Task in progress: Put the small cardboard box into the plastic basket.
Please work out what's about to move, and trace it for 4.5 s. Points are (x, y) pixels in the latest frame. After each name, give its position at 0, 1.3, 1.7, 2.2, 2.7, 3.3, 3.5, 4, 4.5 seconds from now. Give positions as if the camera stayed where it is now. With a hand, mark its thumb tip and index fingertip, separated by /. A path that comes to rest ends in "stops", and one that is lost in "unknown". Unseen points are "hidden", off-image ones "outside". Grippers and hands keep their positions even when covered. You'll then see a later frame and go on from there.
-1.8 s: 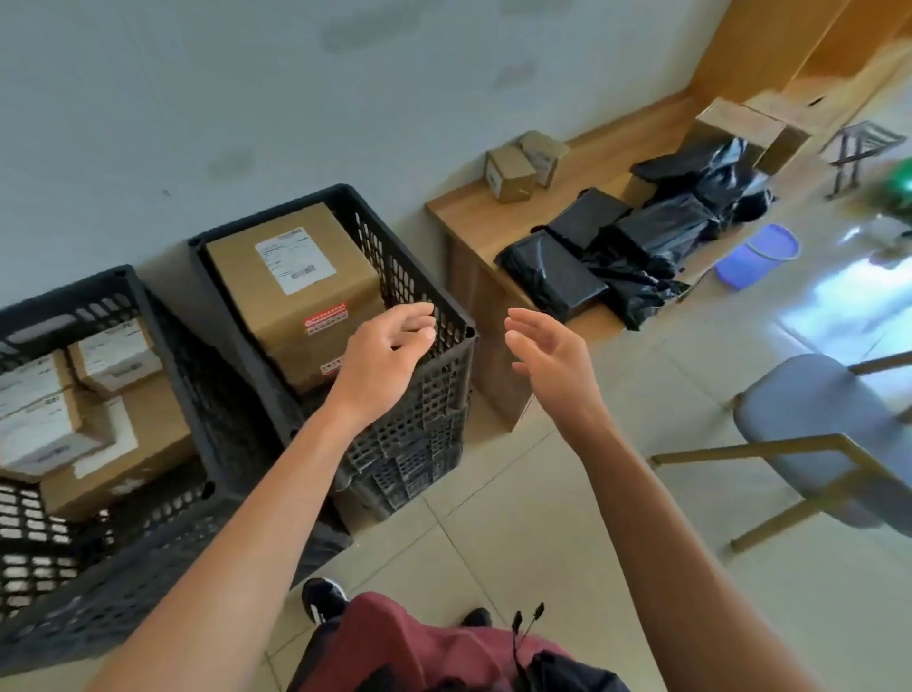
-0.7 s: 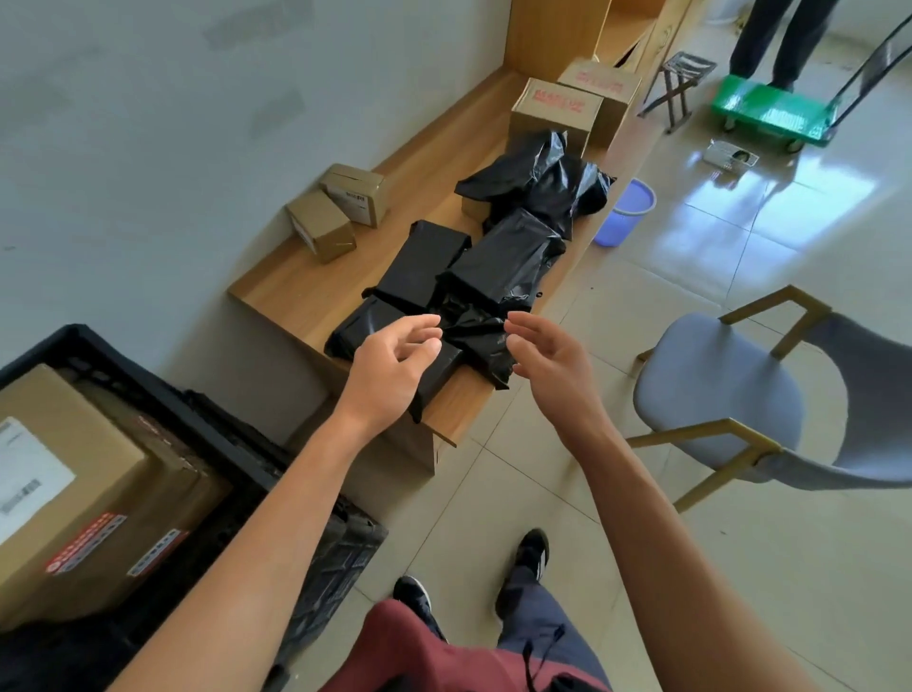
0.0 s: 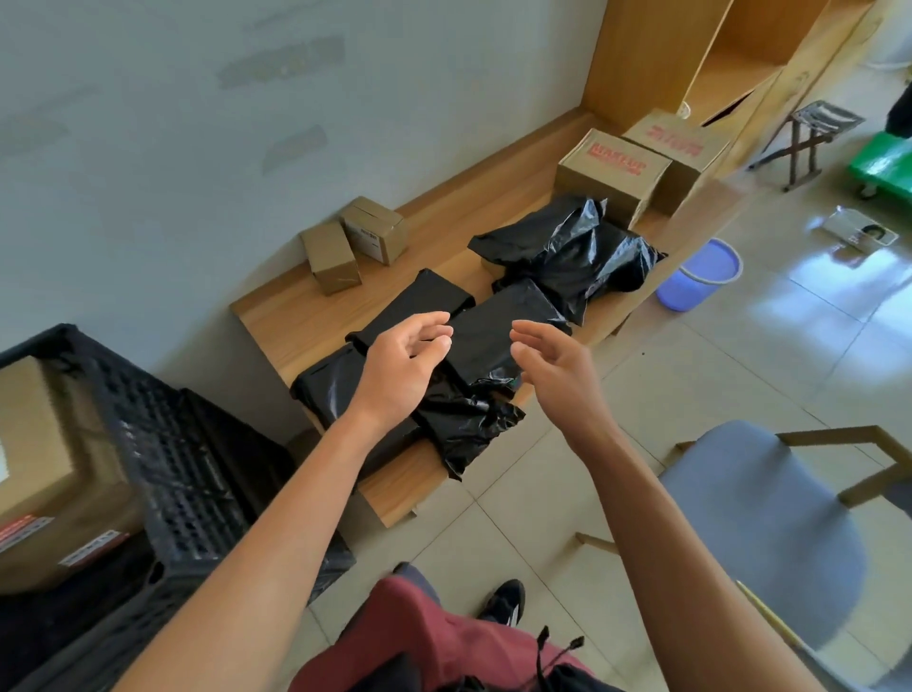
small cardboard box with white label: (375, 230) (375, 230) (375, 230) (378, 228) (389, 227) (368, 262) (348, 266) (344, 259) (355, 261)
left hand: (442, 337)/(449, 313) (378, 245)/(374, 239) (388, 227)/(373, 227) (395, 231)/(379, 232) (370, 241)/(356, 236) (331, 242)/(327, 245) (317, 255)/(315, 264) (330, 262)/(308, 275) (339, 274)/(302, 261)
right hand: (518, 343)/(512, 318) (424, 226)/(419, 218) (406, 216)/(406, 205) (395, 221)/(396, 219) (424, 222)/(416, 223) (407, 239)/(391, 249) (393, 229)/(386, 243) (368, 238)/(367, 213) (381, 242)/(379, 215)

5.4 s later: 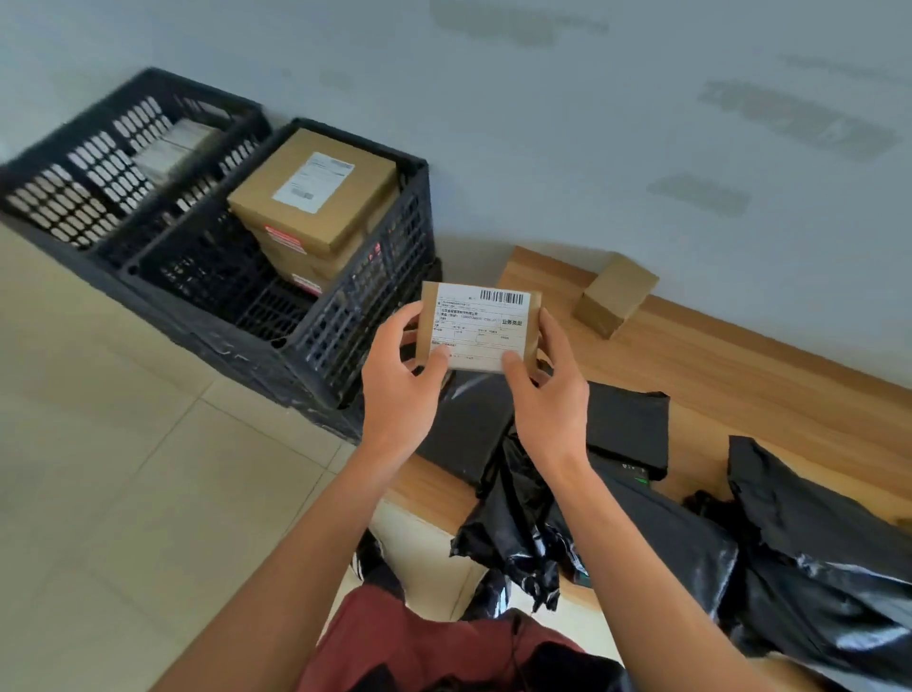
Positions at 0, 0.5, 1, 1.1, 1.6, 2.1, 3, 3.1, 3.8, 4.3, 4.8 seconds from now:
small cardboard box with white label: (479, 328) (165, 324) outside outside outside (40, 141) (153, 165) (166, 171) (200, 170) stops
left hand: (438, 347)/(426, 304) (131, 358)/(109, 321) outside outside outside (16, 170)/(4, 133) (121, 172)/(136, 155) (136, 178)/(151, 163) (163, 194)/(181, 170) stops
right hand: (513, 356)/(546, 308) (207, 338)/(218, 279) (32, 333)/(36, 268) (24, 322)/(29, 257) (25, 218)/(28, 166) (64, 166)/(76, 127) (155, 187)/(174, 164) (168, 194)/(187, 171) (203, 184)/(220, 173) (194, 189)/(215, 164) (186, 203)/(199, 177)

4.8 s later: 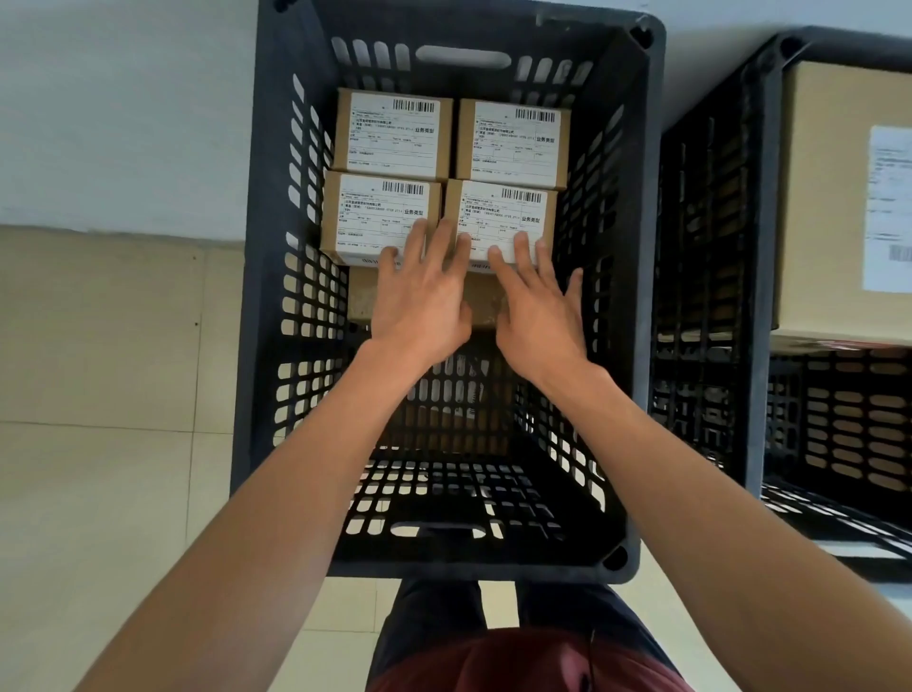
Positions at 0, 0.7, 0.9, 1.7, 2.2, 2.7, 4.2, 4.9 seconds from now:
small cardboard box with white label: (500, 224) (504, 242) stops
left hand: (458, 308)/(455, 239) (463, 293)/(460, 247) (467, 326)/(472, 277) outside outside outside outside outside
right hand: (513, 308)/(501, 241) (522, 295)/(526, 254) (583, 330)/(573, 294) outside outside outside outside outside

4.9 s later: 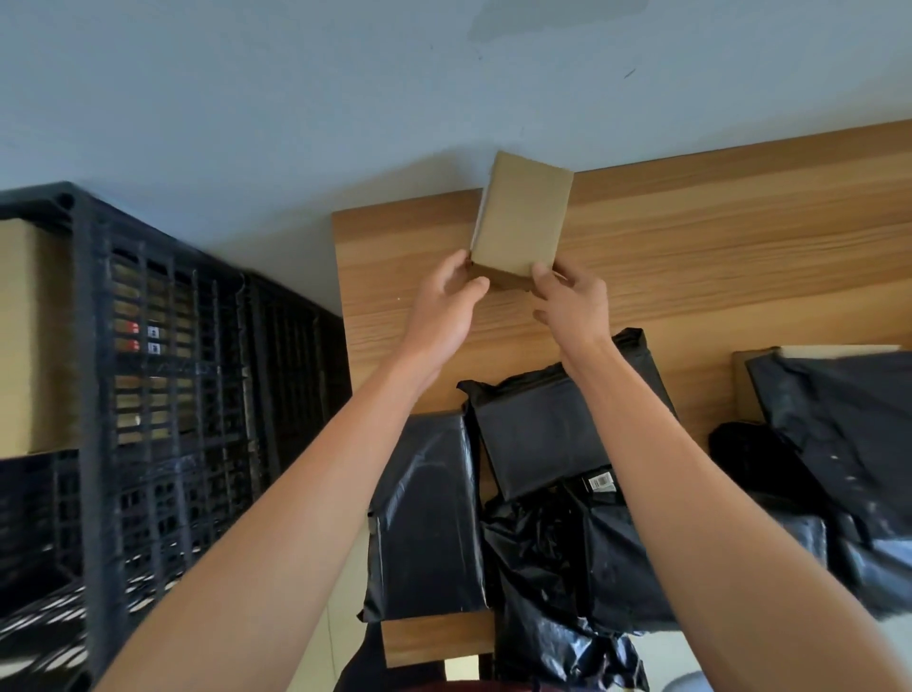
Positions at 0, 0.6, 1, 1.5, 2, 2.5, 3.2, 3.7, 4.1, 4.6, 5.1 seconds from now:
small cardboard box with white label: (520, 218) (504, 242) (502, 284) (474, 291) (401, 325) (172, 450) outside outside outside outside outside
left hand: (484, 277)/(463, 247) (458, 279)/(458, 274) (463, 354)/(423, 265) (404, 347)/(376, 303) (333, 403)/(296, 355) (51, 579)/(4, 541) outside outside outside outside outside
right hand: (539, 263)/(541, 255) (553, 318)/(571, 287) (588, 273)/(560, 268) (549, 335)/(553, 288) (471, 374)/(502, 312) (213, 515)/(230, 421) outside outside outside outside outside

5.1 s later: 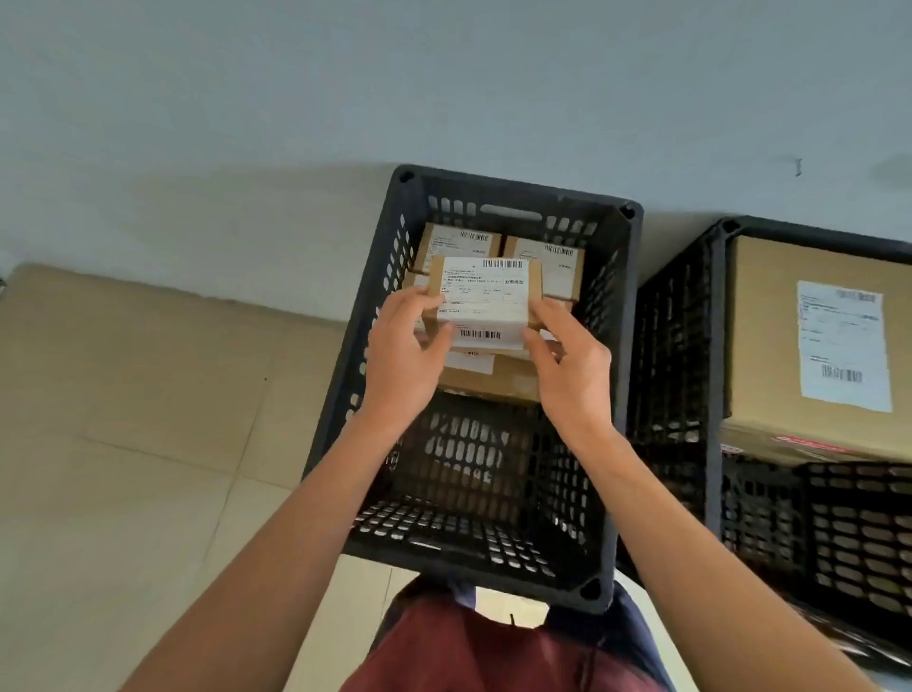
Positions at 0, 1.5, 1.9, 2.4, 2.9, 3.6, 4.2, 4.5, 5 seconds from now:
small cardboard box with white label: (483, 301) (456, 234) (459, 233) (456, 232) (454, 237) (454, 237) hidden hidden hidden
left hand: (448, 327)/(440, 298) (442, 299)/(438, 238) (436, 310)/(443, 243) (435, 256)/(438, 230) (549, 320)/(563, 308) outside outside outside outside
right hand: (528, 334)/(533, 294) (482, 296)/(484, 242) (490, 310)/(477, 246) (488, 296)/(477, 251) (627, 353)/(626, 330) outside outside outside outside

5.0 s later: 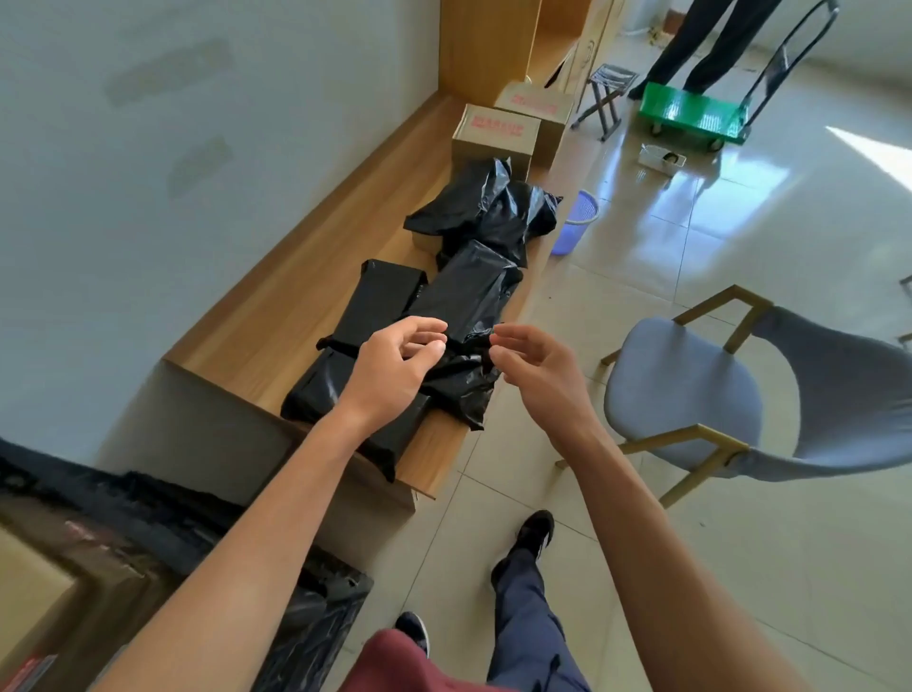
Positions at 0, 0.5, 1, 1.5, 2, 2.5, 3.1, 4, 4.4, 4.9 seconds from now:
small cardboard box with white label: (426, 241) hidden hidden hidden hidden hidden (426, 193) (410, 155) (408, 143) (396, 139)
left hand: (438, 342)/(445, 326) (524, 241)/(530, 231) (492, 199)/(491, 189) (439, 179)/(435, 171) (418, 188)/(414, 183) (414, 200)/(413, 208) (411, 197)/(408, 208) (405, 175)/(377, 172) (402, 162)/(396, 167) (396, 155)/(363, 161)
right hand: (495, 348)/(492, 328) (575, 239)/(569, 228) (538, 192)/(532, 183) (484, 160)/(477, 153) (447, 157)/(440, 155) (443, 179)/(441, 184) (434, 177)/(449, 188) (424, 142)/(418, 144) (425, 138)/(420, 135) (422, 133)/(412, 117)

